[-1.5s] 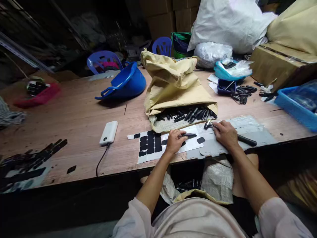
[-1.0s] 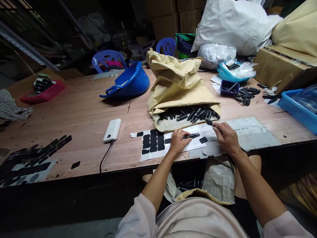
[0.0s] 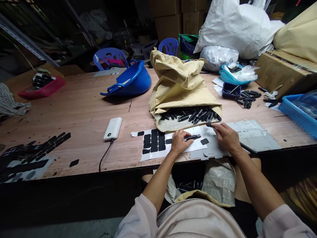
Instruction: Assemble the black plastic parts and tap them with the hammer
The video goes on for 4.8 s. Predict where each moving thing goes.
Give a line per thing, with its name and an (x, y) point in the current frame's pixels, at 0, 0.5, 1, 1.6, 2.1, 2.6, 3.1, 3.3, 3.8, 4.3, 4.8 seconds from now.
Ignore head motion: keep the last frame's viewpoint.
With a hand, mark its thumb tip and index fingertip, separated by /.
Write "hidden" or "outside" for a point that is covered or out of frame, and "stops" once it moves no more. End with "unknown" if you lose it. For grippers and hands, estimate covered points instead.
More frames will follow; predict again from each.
small hammer with black handle: (227, 136) (232, 135) (233, 135) (233, 135) (228, 138) (217, 147) (226, 143) (232, 137) stops
black plastic part: (192, 137) (199, 155) hidden hidden hidden hidden hidden hidden hidden hidden hidden
black plastic part: hidden hidden hidden (185, 127) (191, 138) (190, 138) (192, 138) (192, 139) (198, 156) hidden hidden
left hand: (192, 140)/(192, 137) (196, 157)/(197, 153) (186, 131)/(187, 126) (186, 129)/(185, 128) (193, 141)/(192, 138) (193, 140)/(193, 138) (192, 140)/(193, 138) (192, 141)/(193, 137) (198, 159)/(197, 155) (191, 123)/(191, 122) (187, 126)/(187, 125)
right hand: (215, 128)/(211, 125) (216, 129)/(213, 127) (216, 129)/(213, 127) (216, 129)/(213, 127) (212, 130)/(208, 126) (202, 140)/(194, 136) (210, 135)/(205, 130) (213, 132)/(209, 130) stops

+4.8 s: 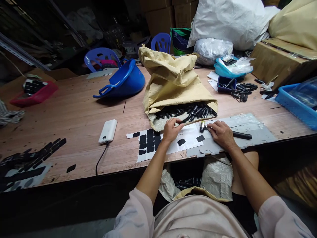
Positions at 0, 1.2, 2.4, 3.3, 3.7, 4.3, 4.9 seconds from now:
small hammer with black handle: (226, 132) (211, 140) (224, 130) stops
black plastic part: (180, 122) (185, 136) (192, 143) hidden hidden hidden hidden
left hand: (183, 124)/(182, 123) (187, 137)/(188, 135) (191, 146)/(190, 143) (180, 117)/(179, 117) (185, 137)/(185, 135) stops
right hand: (209, 128)/(207, 126) (197, 136)/(190, 133) (207, 127)/(205, 125) stops

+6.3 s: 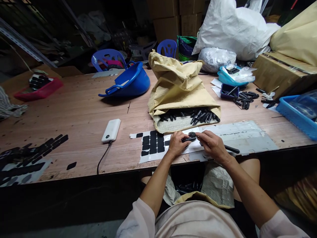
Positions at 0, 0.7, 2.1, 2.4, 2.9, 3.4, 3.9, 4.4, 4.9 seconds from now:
small hammer with black handle: (215, 143) (227, 139) (228, 137) (228, 137) (228, 137) (227, 138) (217, 142) (220, 144) (227, 137)
left hand: (189, 142)/(189, 139) (189, 142)/(190, 138) (183, 117)/(182, 120) (182, 110)/(180, 115) (188, 140)/(186, 140) (192, 142)/(191, 138) (190, 142)/(191, 139) (190, 141)/(191, 139) (192, 143)/(192, 139)
right hand: (199, 139)/(193, 134) (209, 132)/(204, 128) (210, 133)/(208, 132) (210, 133)/(209, 132) (210, 133)/(209, 132) (212, 134)/(207, 130) (202, 139)/(194, 134) (204, 140)/(197, 136) (211, 133)/(206, 131)

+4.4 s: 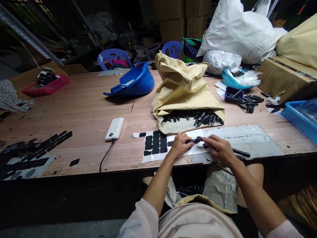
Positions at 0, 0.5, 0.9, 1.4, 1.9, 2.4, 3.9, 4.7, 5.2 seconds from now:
small hammer with black handle: (224, 147) (232, 141) (230, 140) stops
black plastic part: (193, 141) (193, 143) (198, 159) hidden hidden hidden hidden hidden hidden
black plastic part: hidden hidden hidden hidden (179, 130) (195, 141) (195, 143) hidden hidden
black plastic part: hidden hidden hidden hidden hidden hidden hidden (187, 121) (193, 130)
left hand: (193, 143)/(194, 141) (195, 145)/(195, 140) (199, 162)/(200, 158) (176, 118)/(175, 119) (179, 133)/(179, 132) (192, 144)/(193, 141) (195, 145)/(194, 142) (187, 120)/(186, 123) (191, 134)/(192, 132)
right hand: (208, 142)/(201, 138) (215, 136)/(210, 134) stops

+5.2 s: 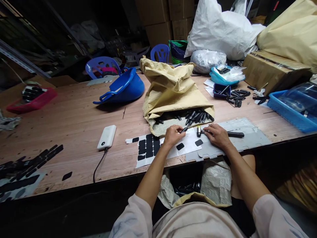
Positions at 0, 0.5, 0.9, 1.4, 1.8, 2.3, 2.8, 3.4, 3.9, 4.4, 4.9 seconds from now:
small hammer with black handle: (221, 133) (221, 133) (213, 142) (212, 144) (211, 144) (212, 144) (210, 143) (213, 144) (221, 137) stops
black plastic part: (184, 130) (185, 141) (186, 141) (185, 140) (185, 141) (186, 140) (186, 140) (185, 140) (186, 140) (194, 169) hidden
left hand: (183, 133)/(184, 131) (186, 144)/(186, 140) (188, 143)/(187, 140) (188, 144)/(187, 140) (188, 144)/(187, 141) (185, 143)/(186, 140) (187, 143)/(187, 139) (186, 143)/(186, 140) (186, 142)/(186, 140) (197, 171)/(196, 164) (169, 121)/(167, 117)
right hand: (204, 131)/(203, 130) (206, 131)/(203, 130) (197, 138)/(192, 135) (196, 140)/(191, 138) (196, 138)/(191, 136) (197, 138)/(192, 136) (195, 137)/(189, 133) (199, 140)/(192, 136) (205, 133)/(201, 131) stops

